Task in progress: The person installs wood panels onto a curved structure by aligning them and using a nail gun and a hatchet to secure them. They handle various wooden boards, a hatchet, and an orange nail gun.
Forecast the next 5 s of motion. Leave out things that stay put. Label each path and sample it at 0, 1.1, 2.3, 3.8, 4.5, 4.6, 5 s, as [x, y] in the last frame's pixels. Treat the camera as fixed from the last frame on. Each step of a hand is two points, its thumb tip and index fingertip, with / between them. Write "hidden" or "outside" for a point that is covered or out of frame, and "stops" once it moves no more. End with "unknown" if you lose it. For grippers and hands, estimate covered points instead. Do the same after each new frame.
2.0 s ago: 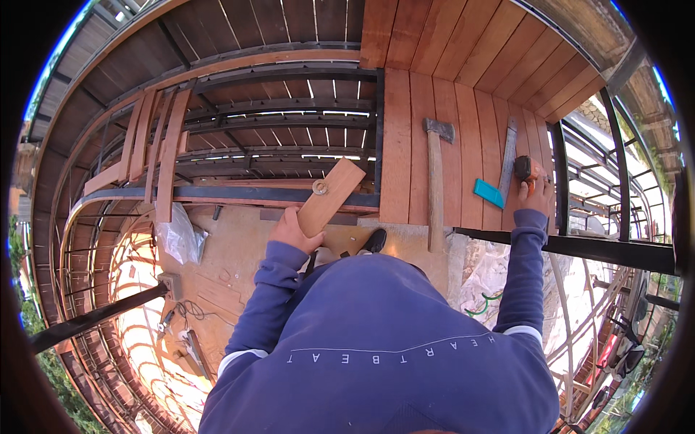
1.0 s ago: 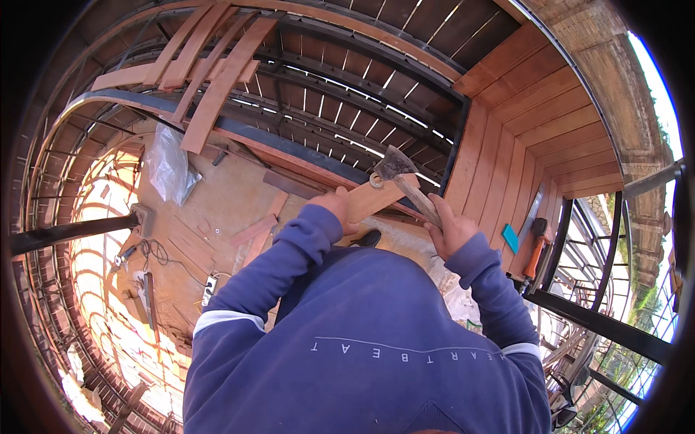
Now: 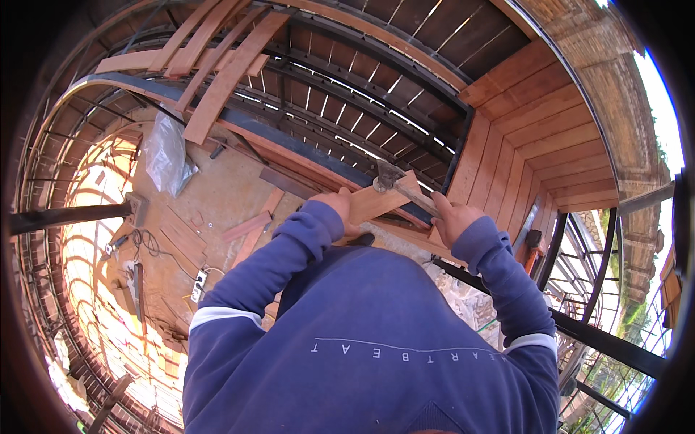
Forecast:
short wooden board with metal rings: [365, 203] [365, 202] [368, 199] [367, 204] [366, 203] [365, 208] [352, 189]
hatchet with wooden handle: [417, 197] [417, 204] [409, 214] [412, 213] [412, 216] [404, 219] [460, 220]
left hand: [356, 232]/[337, 202] [346, 228]/[334, 199] [350, 226]/[337, 201] [350, 230]/[336, 202] [349, 230]/[336, 199] [348, 229]/[337, 199] [348, 221]/[355, 193]
right hand: [438, 219]/[438, 194] [427, 227]/[432, 210] [414, 242]/[421, 225] [414, 239]/[423, 221] [413, 238]/[423, 226] [411, 242]/[419, 227] [432, 235]/[439, 231]

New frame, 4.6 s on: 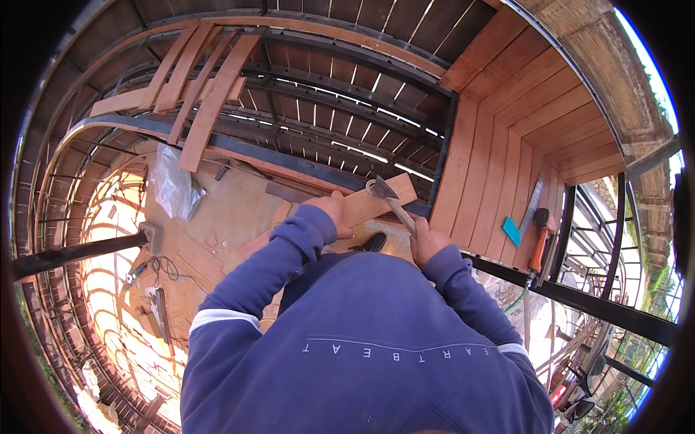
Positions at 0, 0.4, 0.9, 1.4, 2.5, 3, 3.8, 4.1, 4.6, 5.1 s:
short wooden board with metal rings: [362, 206] [342, 190] [361, 135] [471, 262] [438, 366] [364, 385] [360, 386] stops
hatchet with wooden handle: [401, 212] [453, 205] [444, 213] [501, 313] [417, 380] [335, 395] [321, 380] [338, 397] [349, 409] [349, 422]
left hand: [347, 229]/[333, 201] [339, 221]/[347, 193] [361, 161]/[384, 136] [438, 272]/[470, 234] [434, 344]/[441, 340] [363, 365]/[383, 372] [360, 376]/[371, 379] stops
right hand: [413, 233]/[419, 217] [429, 224]/[436, 219] [416, 224]/[423, 224] [482, 288]/[487, 294] [433, 385]/[432, 384] [349, 398]/[346, 394] [322, 373]/[318, 376] [335, 391]/[333, 396] [344, 403]/[342, 407] [349, 414]/[343, 418]

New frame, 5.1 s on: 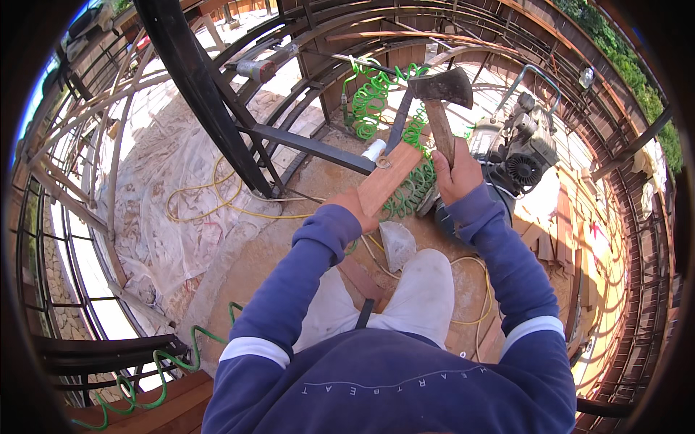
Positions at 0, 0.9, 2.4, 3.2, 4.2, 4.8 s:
short wooden board with metal rings: [378, 188] [383, 184] [378, 186] [371, 189] [348, 200] [309, 210]
hatchet with wooden handle: [441, 130] [416, 173] [410, 170] [448, 248] [425, 244] [423, 255]
left hand: [371, 222]/[348, 200] [373, 224]/[351, 201] [367, 225]/[345, 197] [348, 230]/[388, 198] [361, 210]/[360, 178] [288, 215]/[331, 192]
right hand: [435, 155]/[448, 146] [425, 194]/[435, 185] [420, 189]/[429, 179] [429, 258]/[434, 257] [402, 267]/[406, 249] [394, 280]/[397, 268]

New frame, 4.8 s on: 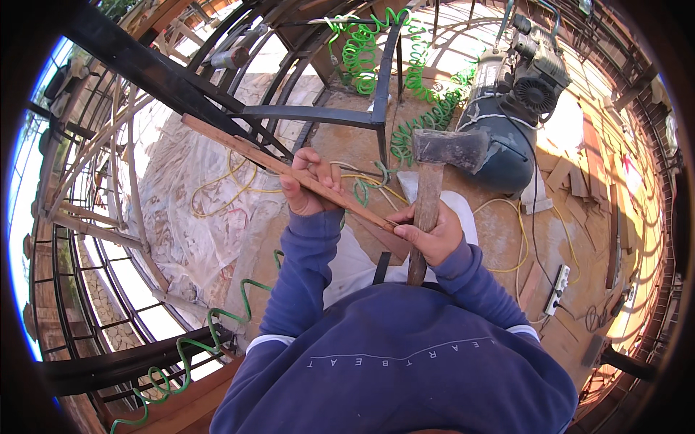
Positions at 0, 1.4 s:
short wooden board with metal rings: [293, 176] [311, 172]
left hand: [272, 186]/[314, 153] [273, 165]/[331, 144]
right hand: [398, 232]/[402, 219] [400, 217]/[402, 205]

